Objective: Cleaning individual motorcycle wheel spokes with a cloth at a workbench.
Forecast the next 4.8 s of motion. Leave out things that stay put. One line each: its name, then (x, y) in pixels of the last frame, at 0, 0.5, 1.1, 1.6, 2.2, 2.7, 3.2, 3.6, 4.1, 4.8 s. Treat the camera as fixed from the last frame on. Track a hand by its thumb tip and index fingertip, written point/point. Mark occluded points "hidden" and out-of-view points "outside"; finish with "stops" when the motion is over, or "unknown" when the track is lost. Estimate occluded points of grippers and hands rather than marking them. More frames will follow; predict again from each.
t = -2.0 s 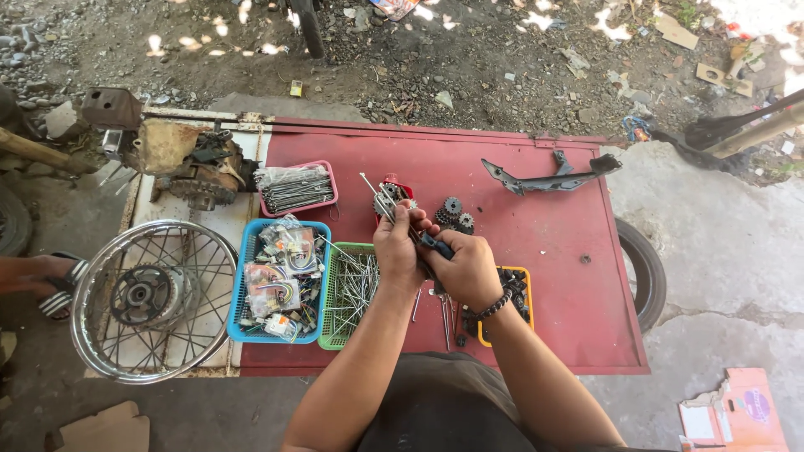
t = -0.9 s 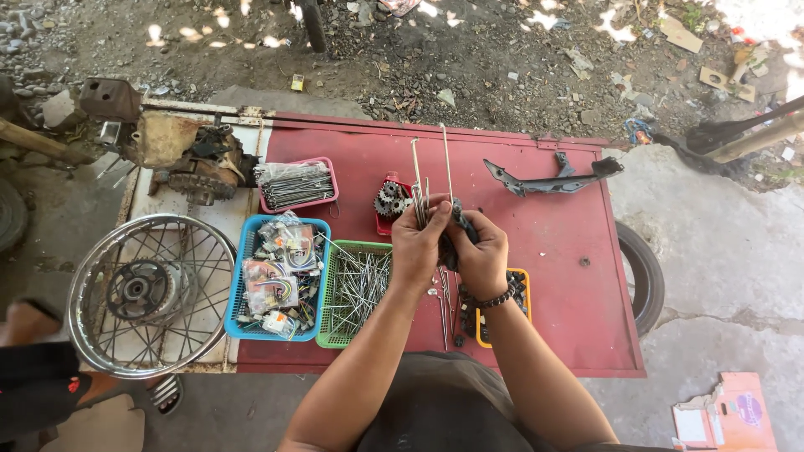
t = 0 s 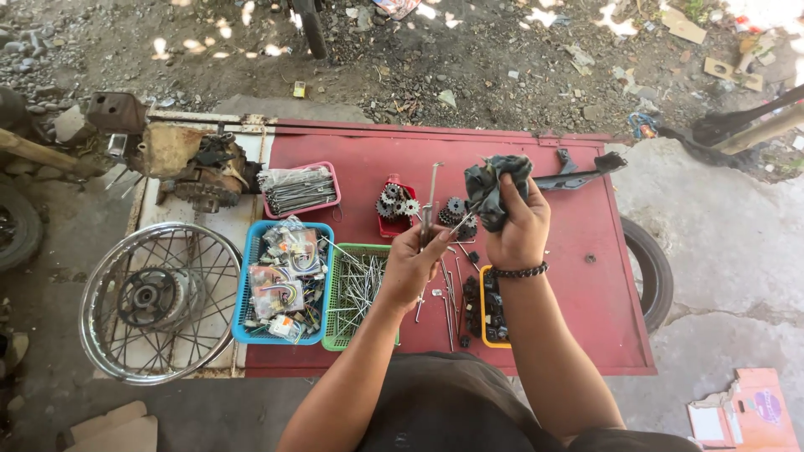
dark grey cloth: (495, 186) (489, 188) (485, 199) (473, 209) (452, 200) (455, 201) (522, 198) (497, 209) (455, 208) (408, 246)
bunch of metal spokes: (427, 218) (402, 219) (403, 217) (404, 227) (374, 229) (373, 229) (419, 236) (414, 234) (393, 229) (352, 221)
metal wheel spoke: (466, 218) (454, 216) (446, 219) (481, 198) (424, 225) (429, 221) (475, 233) (498, 207) (465, 196) hidden
left hand: (445, 234)/(449, 237) (421, 238)/(424, 246) (417, 232)/(428, 243) (440, 251)/(432, 254) (392, 245)/(395, 257) (398, 251)/(396, 250) (441, 253)/(445, 259) (447, 251)/(442, 250) (429, 253)/(420, 252) (365, 227)/(379, 233)
right hand: (509, 175)/(505, 174) (495, 176)/(500, 170) (490, 187)/(495, 190) (470, 205)/(474, 197) (455, 196)/(461, 181) (472, 203)/(471, 182) (533, 195)/(530, 181) (507, 199)/(507, 194) (454, 203)/(458, 195) (405, 248)/(409, 249)

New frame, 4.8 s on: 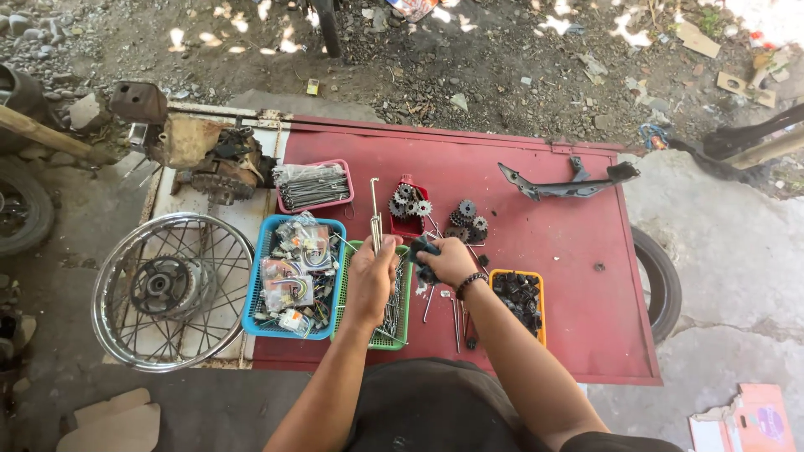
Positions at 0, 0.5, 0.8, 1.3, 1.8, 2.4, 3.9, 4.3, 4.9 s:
dark grey cloth: (423, 255) (449, 215) (495, 203) (518, 196) (486, 226) (539, 198) (437, 261) (462, 238) (498, 207)
bunch of metal spokes: (376, 231) (434, 245) (434, 248) (438, 253) (431, 258) (416, 262) (376, 226) (428, 236) (451, 256)
metal wheel spoke: hidden (445, 229) (469, 228) (482, 233) (496, 209) (489, 238) hidden hidden hidden
metal wheel spoke: hidden hidden hidden hidden hidden hidden hidden (438, 228) (476, 230)
left hand: (389, 237)/(401, 243) (436, 253)/(452, 270) (444, 262)/(452, 261) (445, 265)/(461, 268) (446, 268)/(456, 279) (444, 278)/(444, 278) (379, 237)/(388, 221) (429, 246)/(436, 241) (449, 261)/(455, 270)
right hand: (421, 256)/(424, 257) (449, 210)/(452, 199) (505, 186)/(504, 189) (532, 187)/(530, 175) (481, 223)/(491, 221) (557, 185)/(553, 183) (431, 257)/(436, 260) (456, 228)/(458, 229) (496, 211)/(503, 198)

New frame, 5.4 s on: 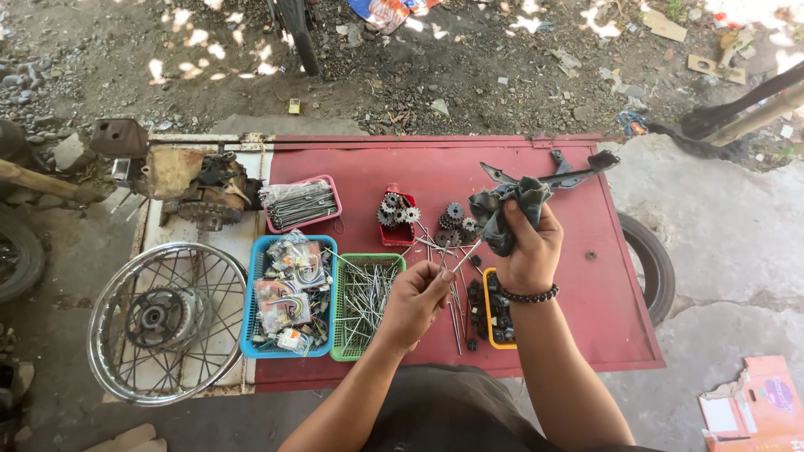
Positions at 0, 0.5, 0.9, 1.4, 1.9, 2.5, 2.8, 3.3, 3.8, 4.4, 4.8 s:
dark grey cloth: (507, 211) (523, 210) (476, 250) (493, 240) (527, 212) (461, 244) (415, 276) (442, 254) (495, 228) (469, 250) (468, 256)
bunch of metal spokes: (438, 266) (446, 277) (438, 275) (437, 275) (430, 277) (377, 262) (344, 262) (410, 269) (434, 267) (423, 274) (435, 285)
metal wheel spoke: (475, 247) (484, 254) (482, 233) (485, 244) (484, 252) (440, 274) hidden hidden hidden hidden hidden
metal wheel spoke: hidden hidden hidden hidden hidden hidden hidden hidden (469, 255) (473, 240) (481, 230)
left hand: (448, 273)/(452, 285) (453, 284)/(456, 299) (445, 284)/(446, 300) (452, 284)/(449, 302) (447, 285)/(443, 301) (396, 265)/(401, 274) (351, 267)/(358, 261) (427, 275)/(435, 278) (443, 281)/(447, 279) (443, 283)/(447, 285) (453, 297)/(456, 295)
right hand: (514, 203)/(513, 207) (529, 199)/(532, 201) (462, 251)/(474, 245) (479, 239)/(486, 228) (528, 198)/(534, 201) (462, 222)/(460, 227) (410, 273)/(414, 275) (425, 259)/(434, 256) (504, 212)/(504, 226) (473, 237)/(477, 240) (463, 246)/(468, 248)

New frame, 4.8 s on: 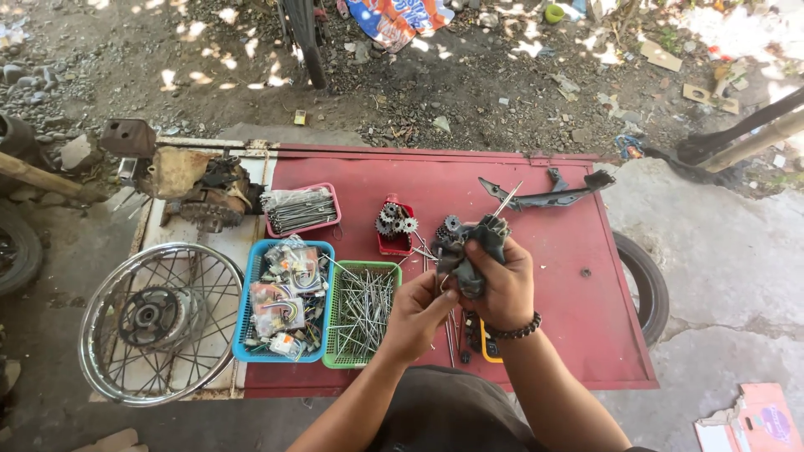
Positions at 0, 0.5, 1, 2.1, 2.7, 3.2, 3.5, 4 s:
dark grey cloth: (471, 251) (494, 244) (480, 247) (444, 252) (458, 261) (472, 269) (510, 243) (473, 255)
metal wheel spoke: hidden hidden hidden (410, 255) (445, 271) (492, 237) (482, 266) (472, 243)
left hand: (454, 294)/(457, 293) (457, 295)/(466, 313) (445, 289)/(451, 306) (408, 271)/(424, 271) (446, 280)/(453, 289) (446, 280)/(461, 291) (460, 289)/(470, 293) (454, 286)/(459, 300)
right hand: (467, 242)/(472, 244) (482, 240)/(491, 230) (479, 239)/(484, 232) (435, 242)/(438, 250) (461, 261)/(456, 256) (464, 276)/(467, 259) (517, 232)/(513, 222) (477, 252)/(479, 251)

